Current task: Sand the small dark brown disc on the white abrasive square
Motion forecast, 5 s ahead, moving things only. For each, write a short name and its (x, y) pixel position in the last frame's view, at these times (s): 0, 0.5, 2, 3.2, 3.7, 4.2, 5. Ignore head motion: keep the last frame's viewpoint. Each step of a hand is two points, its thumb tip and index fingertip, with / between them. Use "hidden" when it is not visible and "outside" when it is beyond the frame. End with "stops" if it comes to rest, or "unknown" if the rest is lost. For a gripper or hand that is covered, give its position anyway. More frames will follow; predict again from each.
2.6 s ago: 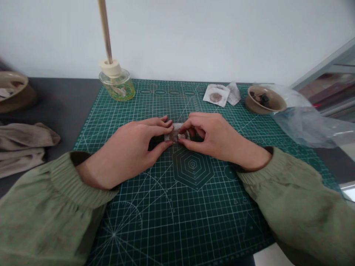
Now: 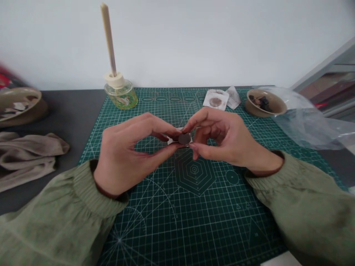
small dark brown disc: (184, 138) (185, 140) (186, 144) stops
left hand: (187, 139)/(177, 137) (182, 141)/(185, 142) (179, 142)/(188, 144) (181, 145)/(187, 146) stops
right hand: (180, 159)/(185, 134) (183, 157)/(185, 133) (179, 144)/(189, 146) (178, 164)/(189, 151) (180, 142)/(194, 151) (179, 146)/(189, 152) (182, 160)/(190, 151)

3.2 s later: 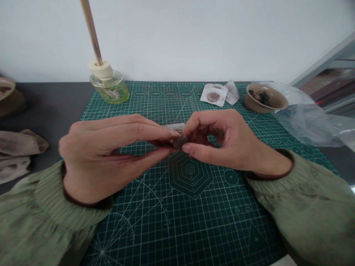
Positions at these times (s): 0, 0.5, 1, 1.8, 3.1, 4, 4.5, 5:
right hand: (170, 164)/(182, 150) (171, 139)/(189, 150) (170, 143)/(183, 150) (175, 160)/(184, 150) (172, 164)/(184, 152) (178, 156)/(183, 151) (178, 154)/(183, 150) (175, 157)/(181, 148)

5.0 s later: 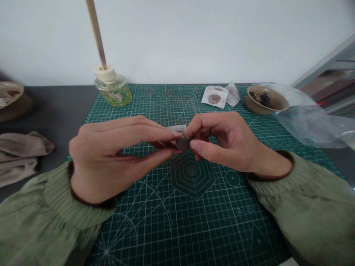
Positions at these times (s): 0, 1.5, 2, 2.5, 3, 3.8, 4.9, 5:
small dark brown disc: (183, 143) (181, 140) (181, 140) (181, 139) (180, 132) (178, 137) stops
left hand: (176, 142)/(184, 144) (178, 142)/(183, 142) (176, 142)/(187, 140) (176, 141)/(184, 140) (171, 144)/(177, 132) (169, 140)/(176, 134) (171, 145)/(177, 135) (171, 145)/(177, 135)
right hand: (178, 158)/(184, 149) (178, 158)/(185, 135) (179, 155)/(182, 135) (176, 159)/(180, 136) (183, 137)/(179, 133) (175, 140)/(178, 139) (179, 140)/(178, 137) (178, 140)/(177, 137)

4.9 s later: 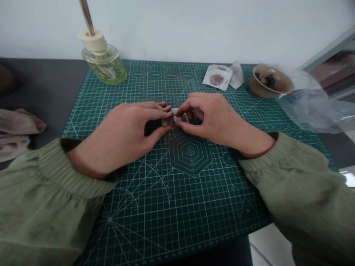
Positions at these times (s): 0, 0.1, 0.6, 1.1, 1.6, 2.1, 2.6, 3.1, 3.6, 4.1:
small dark brown disc: (174, 120) (174, 119) (176, 118) (175, 122) (175, 122) (178, 123) (179, 120) (179, 118) (180, 110) (179, 113)
left hand: (169, 127)/(176, 118) (169, 126)/(176, 117) (170, 126)/(175, 117) (168, 126)/(174, 118) (171, 126)/(175, 120) (172, 126)/(175, 118) (170, 126)/(174, 120) (172, 127)/(176, 120) (175, 119)/(177, 108) (176, 116)/(176, 114)
right hand: (177, 123)/(176, 119) (176, 122)/(175, 119) (178, 120)/(178, 118) (178, 125)/(177, 122) (176, 124)/(177, 122) (178, 124)/(179, 123) (179, 123)/(180, 121) (179, 122)/(179, 119) (175, 129)/(180, 111) (177, 143)/(180, 108)

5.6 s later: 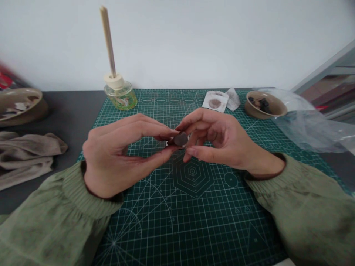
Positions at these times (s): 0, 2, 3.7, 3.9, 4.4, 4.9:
small dark brown disc: (181, 139) (186, 145) (190, 165) (188, 167) (190, 166) (191, 166)
left hand: (179, 140)/(179, 141) (179, 159)/(182, 153) (184, 170)/(205, 158) (184, 169)/(199, 161) (185, 168)/(202, 160) (186, 169)/(204, 162)
right hand: (180, 168)/(177, 133) (189, 179)/(187, 140) (206, 181)/(190, 189) (209, 177)/(180, 167) unknown

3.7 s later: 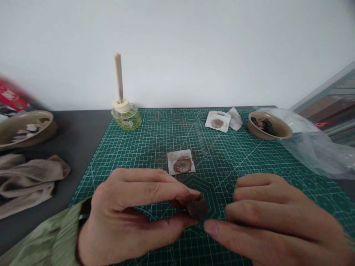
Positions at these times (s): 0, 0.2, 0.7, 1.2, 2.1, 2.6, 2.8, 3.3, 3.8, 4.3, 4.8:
small dark brown disc: (197, 208) (195, 208) (197, 207) (198, 207) (191, 154) (184, 164) (182, 163) (183, 164) (180, 164) (183, 166) (180, 160)
left hand: (190, 208)/(214, 206) (190, 207)/(208, 207) (190, 206)/(210, 206) (193, 206)/(213, 209) (174, 164)/(182, 153) (175, 169)/(182, 159) (174, 169)/(181, 157) (175, 170)/(181, 160) (174, 170)/(181, 162) (175, 170)/(180, 160) (175, 170)/(179, 160)
right hand: (217, 237)/(197, 233) (219, 228)/(186, 208) unknown

